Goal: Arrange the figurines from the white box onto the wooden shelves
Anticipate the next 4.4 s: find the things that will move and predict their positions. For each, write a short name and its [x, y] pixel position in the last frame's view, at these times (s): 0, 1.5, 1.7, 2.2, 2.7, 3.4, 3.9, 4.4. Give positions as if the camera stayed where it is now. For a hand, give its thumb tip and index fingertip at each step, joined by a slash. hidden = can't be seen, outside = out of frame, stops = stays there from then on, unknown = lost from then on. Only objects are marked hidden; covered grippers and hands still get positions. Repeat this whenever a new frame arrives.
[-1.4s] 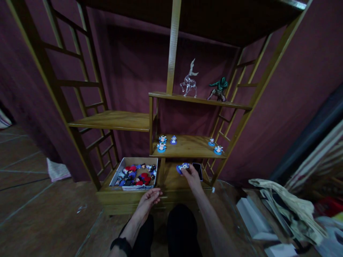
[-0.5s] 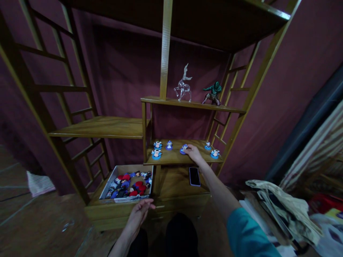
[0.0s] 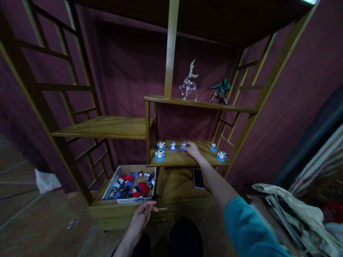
small purple and white figurine: hidden hidden hidden hidden hidden [137, 177] [138, 189] [145, 186]
left hand: [155, 205]/[156, 204] [128, 200]/[130, 200] [123, 186]/[120, 186] [113, 182]/[109, 181] [110, 181]/[105, 179] [117, 178]/[115, 175] [125, 177]/[124, 175] [137, 184]/[139, 183]
right hand: [183, 148]/[183, 147] [159, 205]/[152, 204] [150, 196]/[144, 194] [141, 179]/[137, 177] [135, 177]/[132, 176] [137, 179]/[137, 177] [139, 187]/[140, 187] [146, 183]/[145, 184]

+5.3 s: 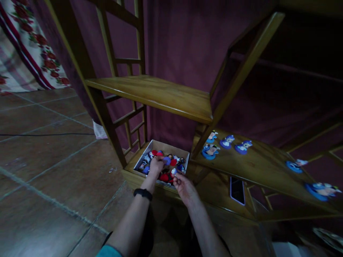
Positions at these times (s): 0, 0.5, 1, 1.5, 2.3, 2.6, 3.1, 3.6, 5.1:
small purple and white figurine: [175, 173] [176, 173] [184, 203] [186, 206] [185, 206] [185, 209] [186, 210] [186, 211] [183, 204]
round purple figurine base: hidden [166, 170] [173, 193] [178, 200] [180, 204] [179, 204] [181, 208] stops
right hand: [176, 174]/[176, 171] [175, 178]/[177, 170] [183, 210]/[186, 197] [184, 214]/[186, 201] [184, 213]/[186, 201] [185, 214]/[185, 204] [186, 214]/[184, 205] [186, 215]/[184, 205] [186, 214]/[183, 202]

